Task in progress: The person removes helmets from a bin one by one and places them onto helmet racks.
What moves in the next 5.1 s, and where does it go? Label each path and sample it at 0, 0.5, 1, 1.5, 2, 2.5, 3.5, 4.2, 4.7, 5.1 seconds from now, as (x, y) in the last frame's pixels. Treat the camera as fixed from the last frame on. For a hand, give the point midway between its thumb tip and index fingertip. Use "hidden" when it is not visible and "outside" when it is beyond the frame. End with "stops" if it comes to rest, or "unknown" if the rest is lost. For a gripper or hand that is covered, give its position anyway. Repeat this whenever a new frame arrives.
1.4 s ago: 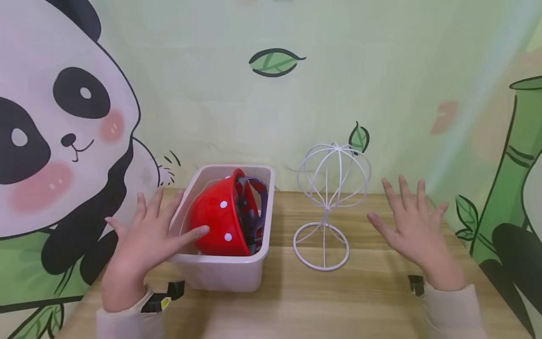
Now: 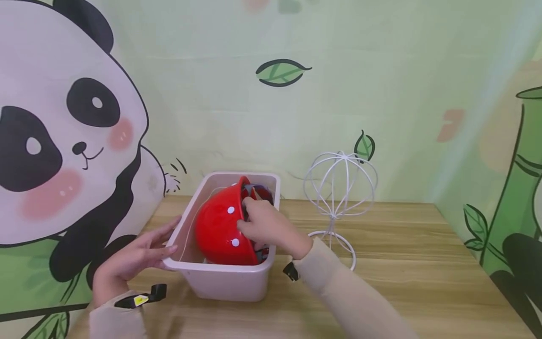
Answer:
red safety helmet: (227, 224) (231, 221) (230, 223) (231, 223) (233, 221) (245, 195) (336, 126) (340, 172) (340, 176) (340, 177)
right hand: (238, 218) (251, 207) (244, 204) (247, 196) (256, 187) (275, 164) (379, 138) (372, 168) (375, 182) (374, 185)

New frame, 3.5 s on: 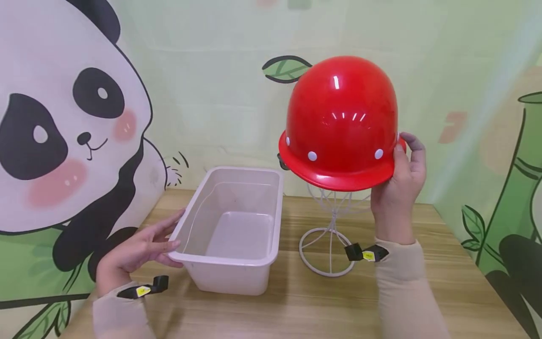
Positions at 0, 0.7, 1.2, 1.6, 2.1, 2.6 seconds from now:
red safety helmet: (341, 124) (343, 170) (343, 174) stops
right hand: (383, 138) (376, 167) (377, 181) (377, 184) stops

